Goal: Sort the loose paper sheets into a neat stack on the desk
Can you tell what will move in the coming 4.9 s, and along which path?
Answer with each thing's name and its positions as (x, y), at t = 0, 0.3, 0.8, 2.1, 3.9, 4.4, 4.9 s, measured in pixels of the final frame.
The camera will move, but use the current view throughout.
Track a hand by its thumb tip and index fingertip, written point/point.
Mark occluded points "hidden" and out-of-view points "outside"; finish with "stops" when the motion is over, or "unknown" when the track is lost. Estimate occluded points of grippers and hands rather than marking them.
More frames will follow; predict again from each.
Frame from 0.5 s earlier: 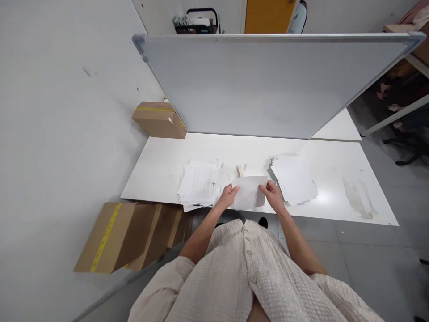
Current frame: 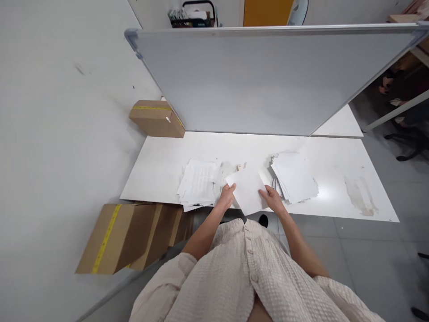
white paper sheet set: (247, 190) (267, 195) (258, 194) (257, 189) (201, 182) stops
white paper sheet: (293, 175) (293, 175) (293, 175) (293, 175) (293, 175) (293, 173) (261, 175)
left hand: (238, 183)/(239, 181) (238, 187)/(240, 186) (236, 187)/(243, 177) (240, 182)/(244, 176) (237, 207)/(245, 196) (242, 203)/(252, 195) (250, 191)/(248, 184)
right hand: (260, 191)/(259, 191) (277, 194)/(276, 195) (266, 195)/(265, 196) (264, 192)/(262, 193) (233, 182)/(235, 185) (282, 180)/(283, 179) (277, 188)/(274, 191)

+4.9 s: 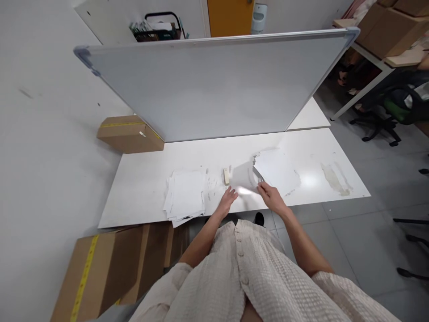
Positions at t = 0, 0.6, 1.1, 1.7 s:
white paper sheet: (244, 177) (231, 187) (226, 187) (230, 201)
white paper sheet: (277, 171) (277, 169) (261, 166) (237, 185)
left hand: (237, 194)/(235, 187) (227, 190)/(227, 189) (224, 188)/(224, 185) (226, 187)/(227, 182)
right hand: (260, 187)/(259, 190) (265, 174)/(268, 171) (274, 168)/(271, 170) (251, 179)/(255, 180)

